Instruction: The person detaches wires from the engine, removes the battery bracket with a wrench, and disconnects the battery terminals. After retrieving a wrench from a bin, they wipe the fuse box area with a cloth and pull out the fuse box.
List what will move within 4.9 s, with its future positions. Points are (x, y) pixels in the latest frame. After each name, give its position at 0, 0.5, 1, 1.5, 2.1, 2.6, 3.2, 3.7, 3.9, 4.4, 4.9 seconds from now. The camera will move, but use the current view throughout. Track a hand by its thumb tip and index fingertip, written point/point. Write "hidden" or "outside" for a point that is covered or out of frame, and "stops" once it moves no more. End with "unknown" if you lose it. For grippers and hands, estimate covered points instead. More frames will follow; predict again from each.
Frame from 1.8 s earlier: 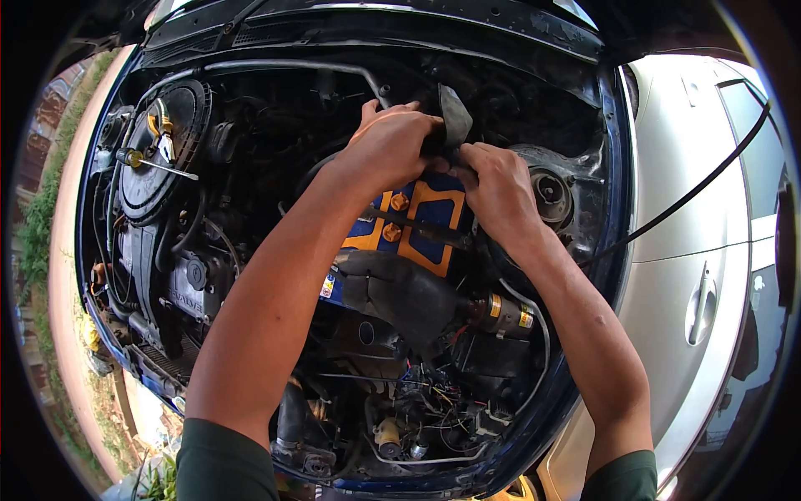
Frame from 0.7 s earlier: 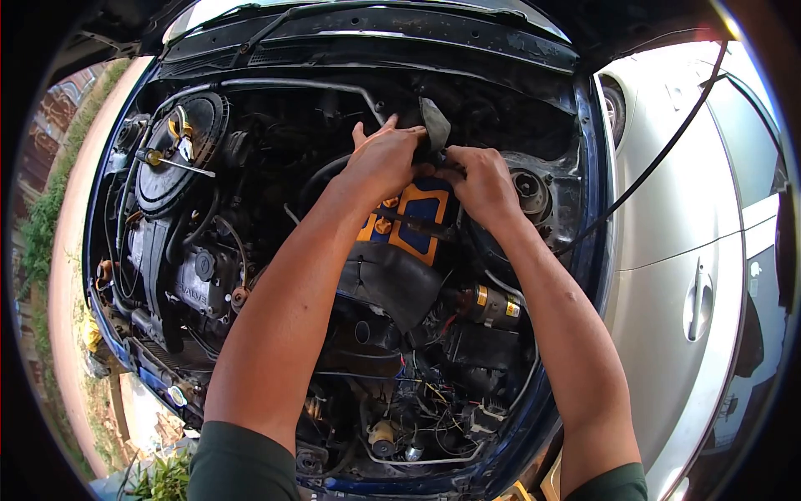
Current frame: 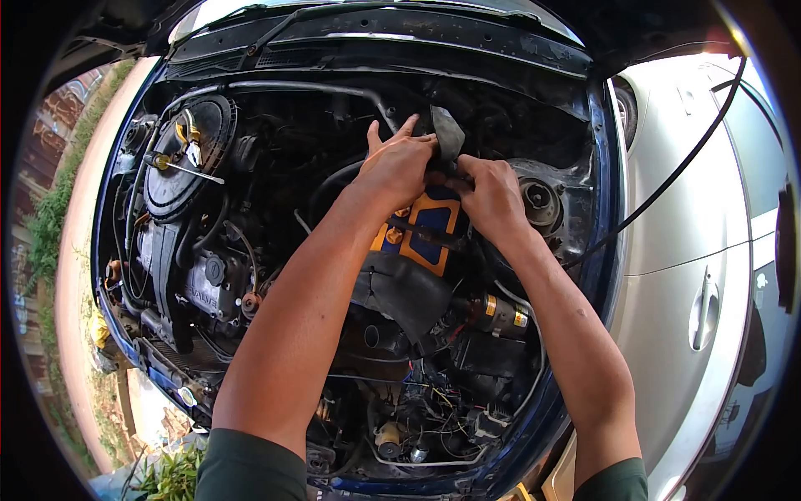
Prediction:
silver combination wrench with an open end: hidden hidden hidden hidden hidden hidden hidden outside outside outside (496, 409)
silver double ring wrench: hidden hidden hidden hidden hidden hidden outside outside outside outside (560, 450)
left hand: (423, 177)/(436, 150) (433, 172)/(435, 150) (415, 202)/(409, 147) (550, 302)/(560, 270) outside outside outside outside outside outside (506, 411)/(512, 391)
right hand: (457, 181)/(461, 174) (456, 182)/(457, 174) (467, 198)/(476, 193) (628, 482)/(630, 481) outside outside outside outside outside outside (561, 450)/(554, 440)

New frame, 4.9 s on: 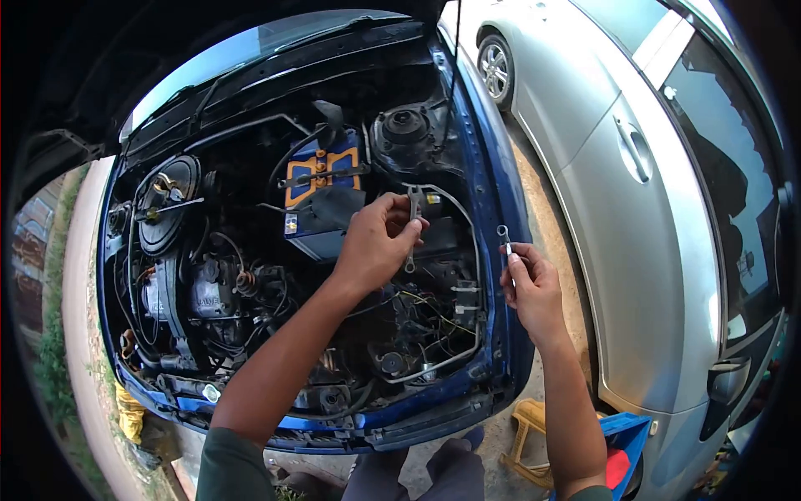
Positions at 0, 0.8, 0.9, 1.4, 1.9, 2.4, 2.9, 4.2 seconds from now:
silver combination wrench with an open end: (413, 229) (326, 167) (329, 163) (341, 145) (346, 139) (365, 132) (370, 125) (377, 131)
silver double ring wrench: (509, 258) (369, 128) (375, 120) (377, 106) (360, 113) (338, 137) (329, 137) (336, 160)
left hand: (418, 223)/(417, 212) (326, 156)/(320, 151) (332, 155)/(326, 151) (341, 130)/(348, 139) (349, 132)/(352, 140) (336, 146)/(333, 142) (323, 148)/(321, 144) (336, 145)/(336, 149)
right hand: (509, 256)/(499, 255) (367, 122)/(359, 124) (363, 120)/(361, 120) (363, 104)/(360, 121) (352, 107)/(354, 122) (354, 110)/(354, 113) (345, 124)/(353, 136) (364, 128)/(376, 146)

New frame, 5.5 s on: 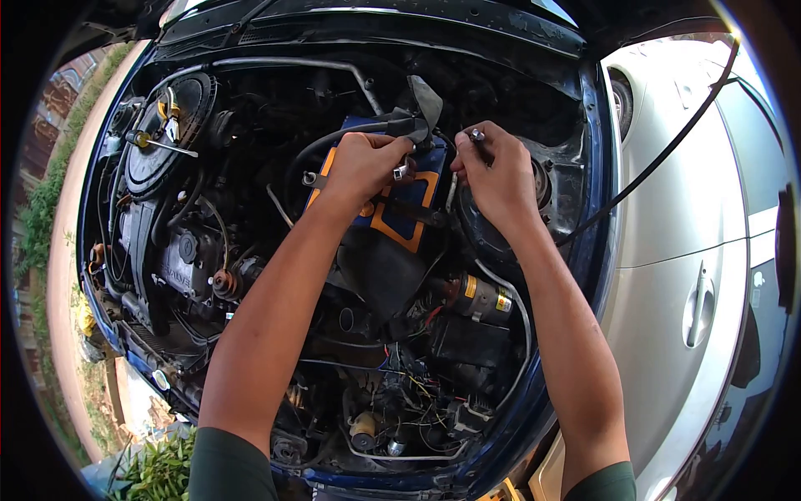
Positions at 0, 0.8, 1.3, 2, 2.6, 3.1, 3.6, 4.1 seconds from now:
silver combination wrench with an open end: (479, 145) (441, 167) (433, 144) (442, 148) (441, 153) (440, 153) hidden hidden
silver double ring wrench: (403, 168) (406, 153) (414, 181) (409, 163) (409, 171) (410, 169) (412, 170) (416, 189)
right hand: (464, 129)/(458, 149) (442, 180)/(451, 166) (439, 155)/(447, 145) (455, 173)/(456, 157) (451, 176)/(455, 163) (448, 182)/(451, 163) (450, 189)/(446, 160) (445, 133)/(453, 125)

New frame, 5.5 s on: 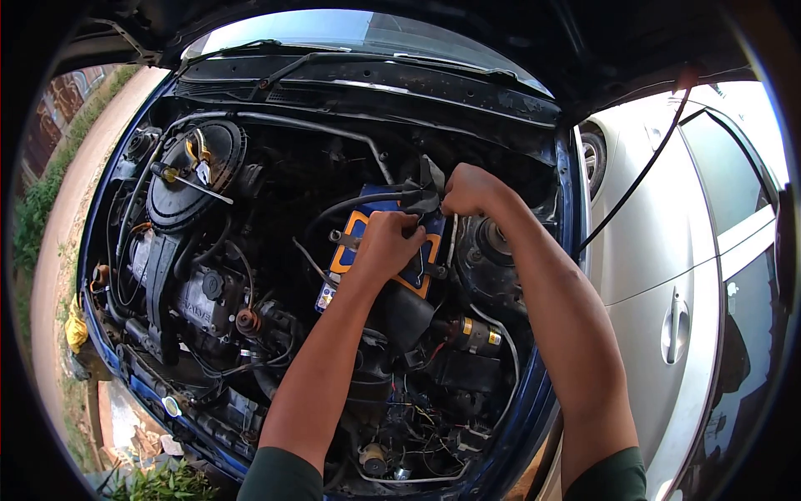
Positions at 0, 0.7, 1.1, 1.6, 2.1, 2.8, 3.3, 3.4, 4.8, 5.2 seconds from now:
silver double ring wrench: (419, 253) (422, 228) (422, 250) (423, 234) (423, 248) (424, 236) (422, 252) stops
left hand: (424, 227)/(415, 213) (419, 210)/(420, 220) (421, 227)/(417, 219) (422, 215)/(419, 221) (422, 224)/(418, 222) (420, 211)/(421, 218) (421, 225)/(418, 218) stops
right hand: (452, 208)/(455, 202) (451, 231)/(458, 225) (448, 221)/(448, 214) (451, 229)/(456, 222) (445, 217)/(449, 213) (447, 231)/(451, 224) (447, 207)/(450, 203) (448, 208)/(448, 201) (443, 212)/(444, 205) (458, 225)/(458, 210)

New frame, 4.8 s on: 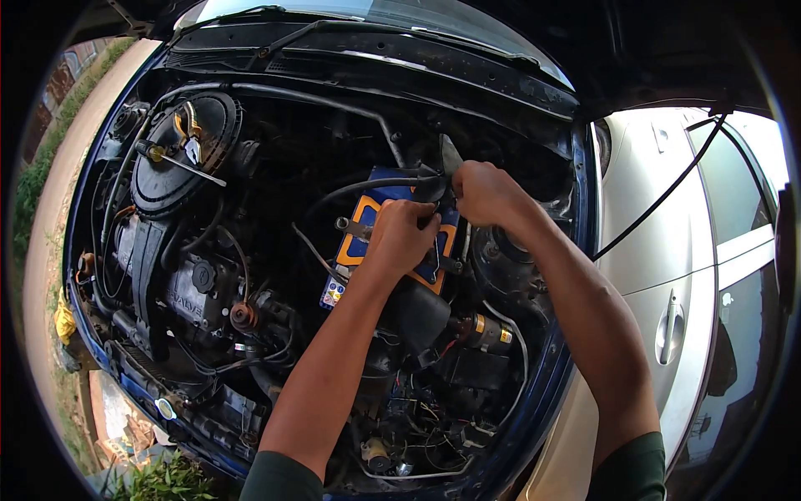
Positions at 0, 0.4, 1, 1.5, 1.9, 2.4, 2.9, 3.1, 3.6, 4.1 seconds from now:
silver combination wrench with an open end: hidden (479, 210) (491, 224) (471, 242) (471, 237) (468, 223) (469, 195) (470, 184) (472, 165) (472, 241)
right hand: (462, 202)/(462, 194) (479, 219)/(478, 201) (482, 214)/(474, 210) (463, 234)/(462, 213) (462, 225)/(465, 215) (453, 207)/(463, 213) (448, 187)/(451, 189) (450, 184)/(452, 199) (451, 178)/(461, 198) (460, 229)/(463, 224)

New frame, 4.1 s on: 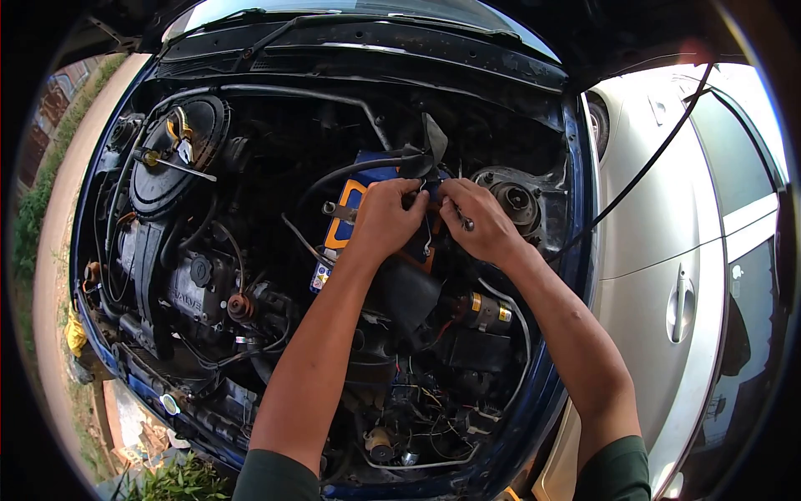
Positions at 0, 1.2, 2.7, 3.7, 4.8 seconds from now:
silver combination wrench with an open end: (459, 215) (451, 218) (450, 198) (451, 182) (460, 180)
right hand: (446, 203)/(449, 199) (440, 229)/(444, 205) (436, 191)/(448, 202) (435, 177)/(440, 176) (444, 176)/(452, 189)

